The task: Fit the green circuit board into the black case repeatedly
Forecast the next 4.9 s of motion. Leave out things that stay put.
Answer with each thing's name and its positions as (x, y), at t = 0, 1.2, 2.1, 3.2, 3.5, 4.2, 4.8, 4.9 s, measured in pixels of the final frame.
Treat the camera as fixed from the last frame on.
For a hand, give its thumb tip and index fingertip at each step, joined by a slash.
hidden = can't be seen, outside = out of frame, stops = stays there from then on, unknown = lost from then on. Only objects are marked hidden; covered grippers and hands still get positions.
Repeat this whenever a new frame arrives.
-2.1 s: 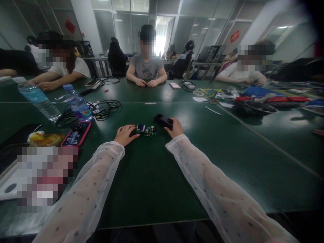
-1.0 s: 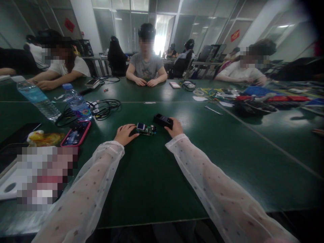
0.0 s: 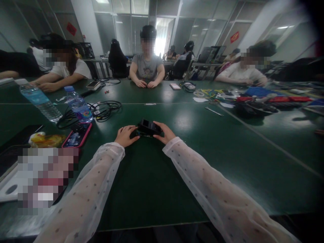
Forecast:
right hand: (155, 136)/(154, 122) (154, 136)/(151, 124) (154, 135)/(151, 125) (156, 132)/(153, 125) (155, 135)/(151, 129) (155, 136)/(152, 125) (154, 136)/(154, 122) (154, 136)/(154, 123)

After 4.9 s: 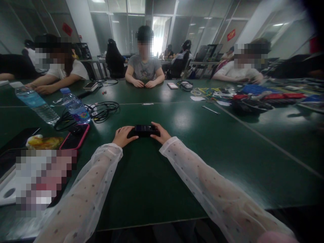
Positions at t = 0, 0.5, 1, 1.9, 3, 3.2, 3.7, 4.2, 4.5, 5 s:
black plastic case: (145, 131) (144, 130) (145, 130) (144, 130) (144, 130) (144, 130) (148, 128) (161, 119) (160, 123) (160, 124)
right hand: (152, 136)/(151, 122) (152, 136)/(151, 123) (152, 136)/(151, 123) (152, 136)/(151, 124) (152, 136)/(151, 123) (152, 136)/(151, 123) (152, 135)/(153, 125) (162, 125)/(167, 117) (163, 128)/(166, 120) (162, 129)/(165, 120)

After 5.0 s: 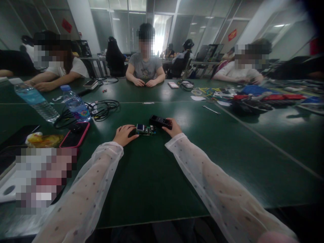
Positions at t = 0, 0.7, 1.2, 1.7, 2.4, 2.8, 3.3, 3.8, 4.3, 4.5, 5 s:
black plastic case: (160, 123) (160, 123) (160, 122) (160, 122) (158, 120) (148, 125) (145, 129) stops
right hand: (163, 128)/(166, 119) (163, 128)/(166, 119) (163, 128)/(166, 119) (163, 128)/(166, 119) (161, 126)/(165, 118) (154, 131)/(157, 120) (152, 136)/(151, 124) stops

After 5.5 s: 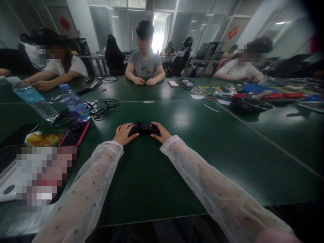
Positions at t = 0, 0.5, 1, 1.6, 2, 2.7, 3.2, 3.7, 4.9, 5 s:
black plastic case: (145, 128) (145, 128) (145, 128) (147, 128) (151, 122) (159, 122) stops
right hand: (152, 135)/(151, 123) (152, 135)/(151, 123) (152, 135)/(151, 123) (153, 135)/(153, 123) (156, 129)/(159, 118) (162, 128)/(165, 118) stops

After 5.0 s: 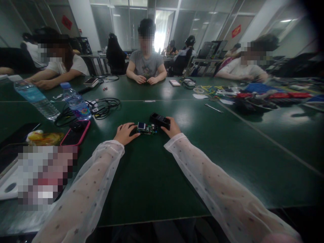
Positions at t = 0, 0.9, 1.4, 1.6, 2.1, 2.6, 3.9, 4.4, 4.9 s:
black plastic case: (160, 121) (149, 122) (147, 126) stops
right hand: (162, 128)/(166, 118) (155, 130)/(157, 117) (154, 132)/(154, 120) (153, 134)/(152, 123) stops

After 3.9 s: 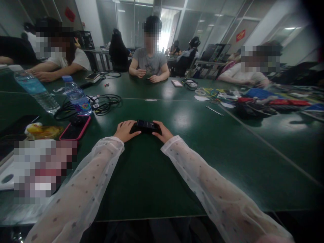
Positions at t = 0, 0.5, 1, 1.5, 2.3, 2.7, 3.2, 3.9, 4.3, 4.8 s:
black plastic case: (147, 126) (147, 127) (147, 127) (147, 127) (151, 125) (164, 115) (160, 120) stops
right hand: (153, 133)/(153, 122) (153, 134)/(153, 122) (153, 134)/(153, 121) (153, 134)/(153, 121) (154, 132)/(157, 121) (164, 123)/(171, 114) (163, 126)/(167, 117) stops

